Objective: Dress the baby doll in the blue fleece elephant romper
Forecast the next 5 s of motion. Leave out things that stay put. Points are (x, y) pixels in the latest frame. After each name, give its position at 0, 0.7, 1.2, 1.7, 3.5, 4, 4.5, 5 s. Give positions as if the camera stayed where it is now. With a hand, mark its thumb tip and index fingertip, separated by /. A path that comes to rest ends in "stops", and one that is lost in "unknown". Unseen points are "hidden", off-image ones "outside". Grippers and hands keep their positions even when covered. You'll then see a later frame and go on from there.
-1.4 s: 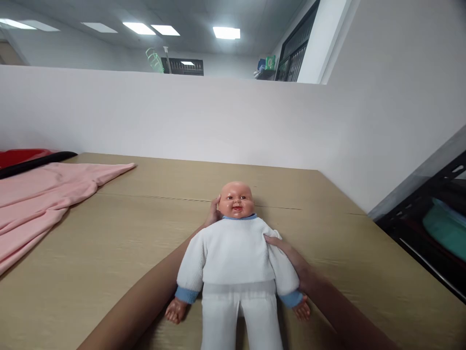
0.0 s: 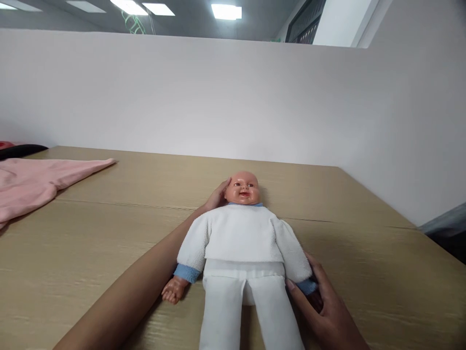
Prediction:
left hand: (232, 179)/(250, 186) (233, 180)/(251, 188) (235, 179)/(252, 187) (234, 179)/(251, 187) (236, 179)/(251, 188) (235, 180)/(251, 188) (236, 179)/(252, 188) (223, 182)/(231, 182)

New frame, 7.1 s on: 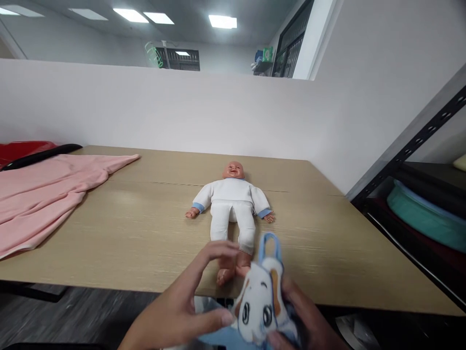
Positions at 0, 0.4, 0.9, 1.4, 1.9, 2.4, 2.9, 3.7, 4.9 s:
blue fleece elephant romper: (256, 313) (240, 253) (231, 193) (231, 194) (233, 187) (229, 190) (228, 192) (233, 191) (243, 219)
left hand: (228, 320)/(236, 261) (240, 221)/(237, 216) (238, 173)/(238, 168) (239, 177)/(242, 160) (229, 165)/(234, 160) (231, 170)/(235, 166) (221, 179)/(221, 179) (226, 162)/(231, 164) (217, 231)/(226, 236)
right hand: (264, 321)/(253, 272) (263, 249)/(242, 207) (267, 169)/(265, 163) (243, 201)/(242, 195) (256, 186)/(248, 174) (255, 203)/(245, 187) (238, 197)/(232, 186) (237, 194)/(227, 188) (260, 244)/(236, 230)

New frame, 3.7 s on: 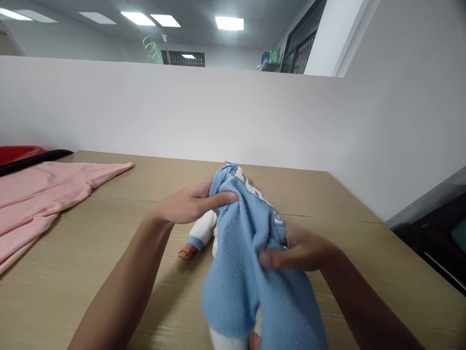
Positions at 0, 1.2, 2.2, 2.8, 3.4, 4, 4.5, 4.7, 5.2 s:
blue fleece elephant romper: (251, 255) outside outside (242, 324) (238, 334) (246, 317) (260, 324) (267, 326) (277, 331)
right hand: (260, 263)/(239, 237) outside unknown

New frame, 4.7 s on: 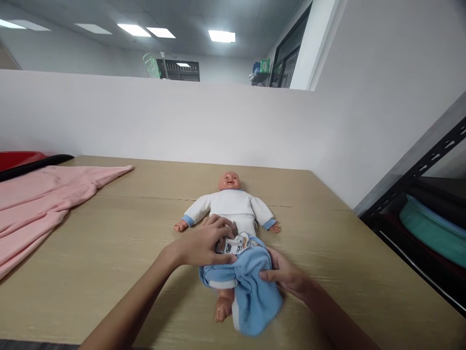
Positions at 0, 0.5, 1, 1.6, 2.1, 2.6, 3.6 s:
blue fleece elephant romper: (245, 274) (251, 275) (251, 270) (254, 274) (254, 271) (251, 267) (253, 291)
left hand: (235, 259)/(237, 242) (252, 265)/(260, 244) (253, 261)/(257, 258) (249, 275)/(256, 271) (248, 270)/(260, 268) (235, 280)/(255, 271) (242, 289)/(248, 260)
right hand: (261, 277)/(247, 249) (272, 271)/(262, 260) (270, 274)/(257, 261) (280, 282)/(256, 263) (275, 273)/(255, 267) (271, 263)/(257, 259) (269, 300)/(269, 280)

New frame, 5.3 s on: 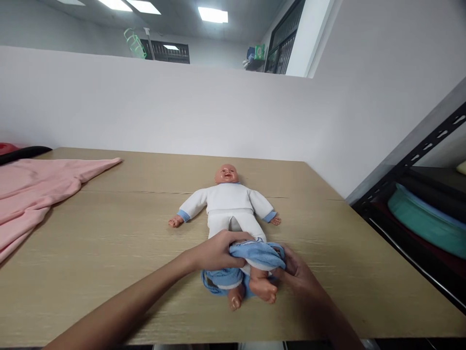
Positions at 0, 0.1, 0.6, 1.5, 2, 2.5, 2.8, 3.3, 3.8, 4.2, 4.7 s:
baby doll in white outfit with blue cuffs: (230, 208) (230, 207) (229, 205) (229, 205) (229, 205) (229, 205) (229, 205) (229, 205) (226, 190) stops
blue fleece elephant romper: (249, 261) (249, 261) (240, 254) (238, 254) (235, 250) (234, 245) (233, 239) (232, 230) stops
left hand: (247, 266)/(259, 251) (250, 273)/(258, 253) (219, 246)/(217, 246) (209, 241)/(211, 248) (212, 233)/(211, 235) (206, 227)/(209, 227) (207, 217)/(207, 219) (209, 211)/(207, 214) (206, 221)/(210, 215) (206, 207)/(210, 206) (211, 200)/(210, 204)

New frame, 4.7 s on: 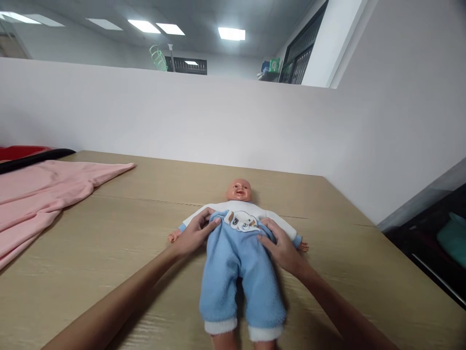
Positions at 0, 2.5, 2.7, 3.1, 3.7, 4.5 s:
left hand: (220, 219)/(218, 222) (211, 214)/(214, 217) (210, 214)/(213, 217) (209, 213)/(209, 218) (207, 215)/(208, 214) (198, 223)/(202, 219)

